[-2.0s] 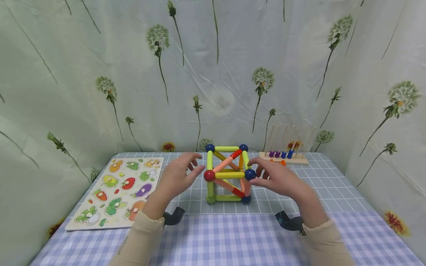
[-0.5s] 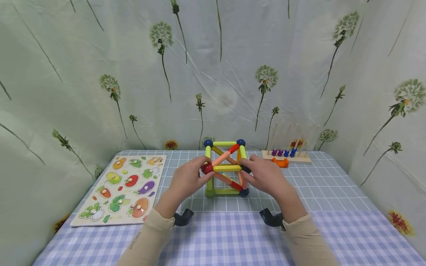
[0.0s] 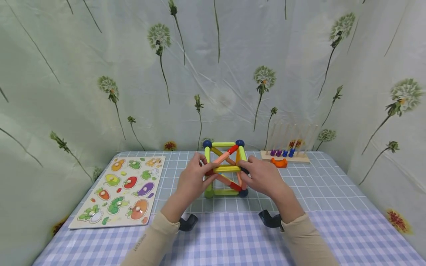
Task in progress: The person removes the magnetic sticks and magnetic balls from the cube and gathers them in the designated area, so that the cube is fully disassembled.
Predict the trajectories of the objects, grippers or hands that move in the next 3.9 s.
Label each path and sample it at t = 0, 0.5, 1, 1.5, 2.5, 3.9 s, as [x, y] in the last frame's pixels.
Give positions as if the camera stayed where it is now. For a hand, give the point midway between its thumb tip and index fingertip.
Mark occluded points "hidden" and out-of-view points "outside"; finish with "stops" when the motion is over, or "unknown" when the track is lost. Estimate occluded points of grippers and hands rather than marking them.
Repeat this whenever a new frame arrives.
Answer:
dark blue magnetic ball: [244, 169] [246, 168] [255, 160] [267, 161] [264, 171] hidden
long pink magnetic stick: [244, 185] [244, 185] [244, 185] [244, 185] [244, 185] [254, 180]
right hand: [238, 172] [243, 171] [248, 160] [261, 162] [266, 168] [252, 181]

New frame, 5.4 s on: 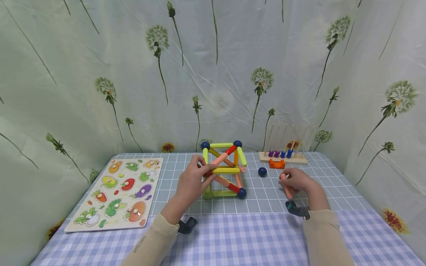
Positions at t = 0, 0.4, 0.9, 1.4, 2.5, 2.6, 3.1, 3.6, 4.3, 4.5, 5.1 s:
long pink magnetic stick: [243, 169] [243, 169] [243, 169] [243, 169] [249, 168] [252, 166] [266, 168] [282, 185] [288, 191] [292, 192] [292, 192]
right hand: [279, 183] [282, 184] [271, 174] [245, 171] [241, 171] [243, 171] [262, 167] [274, 180] [278, 184] [279, 183] [271, 161]

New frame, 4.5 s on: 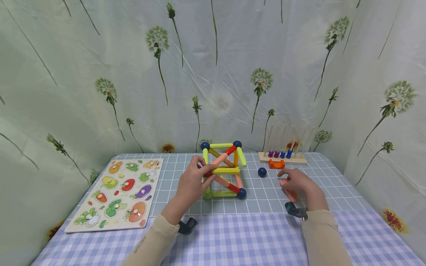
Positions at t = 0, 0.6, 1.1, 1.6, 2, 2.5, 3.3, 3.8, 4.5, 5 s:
long yellow magnetic stick: [226, 170] [226, 170] [226, 170] [227, 174] [236, 170] [274, 173] [285, 189] [287, 192] [290, 189] [290, 189]
right hand: [279, 183] [271, 161] [239, 169] [234, 180] [241, 171] [270, 165] [278, 183] [281, 181] [284, 184] [274, 167]

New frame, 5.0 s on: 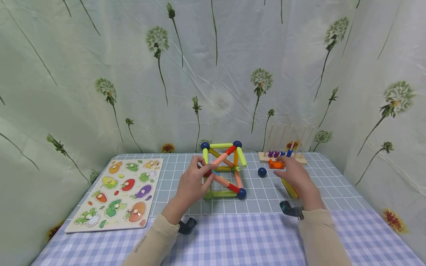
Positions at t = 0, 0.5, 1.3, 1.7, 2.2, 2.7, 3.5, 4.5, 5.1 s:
long lime green magnetic stick: [242, 157] [242, 157] [240, 158] [244, 158] [247, 152] [248, 151] [266, 174] [286, 190] [292, 190]
right hand: [274, 167] [246, 160] [238, 173] [240, 165] [247, 154] [249, 153] [263, 170] [279, 183] [284, 184]

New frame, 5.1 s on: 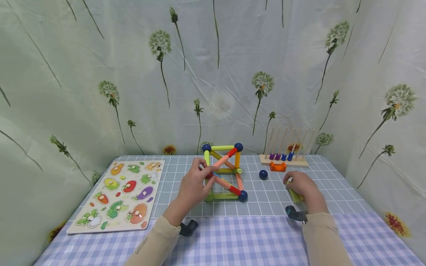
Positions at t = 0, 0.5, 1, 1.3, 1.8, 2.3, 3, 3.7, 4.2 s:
short lime green magnetic stick: [239, 171] [239, 171] [239, 171] [239, 173] [244, 179] [248, 178] [241, 193] [231, 224] [231, 227]
right hand: [285, 186] [264, 173] [239, 174] [237, 176] [239, 183] [244, 179] [237, 192] [226, 220] [231, 205]

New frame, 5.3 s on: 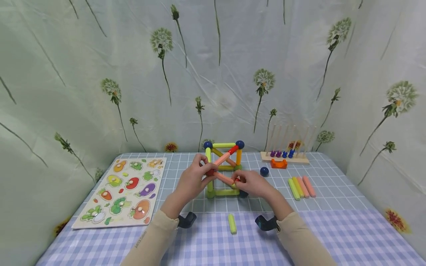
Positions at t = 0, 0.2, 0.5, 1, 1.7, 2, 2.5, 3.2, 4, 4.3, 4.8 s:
short red magnetic stick: [236, 183] [244, 182] [258, 186] [258, 194] [248, 211] [243, 218] [239, 223] stops
long pink magnetic stick: [224, 178] [224, 178] [224, 178] [224, 178] [224, 178] [224, 178] [224, 178] [224, 177] [227, 177] [230, 174] [259, 168]
right hand: [233, 184] [239, 181] [251, 187] [253, 192] [244, 210] [239, 217] [233, 219] [226, 181] [231, 183] [235, 180] [256, 161]

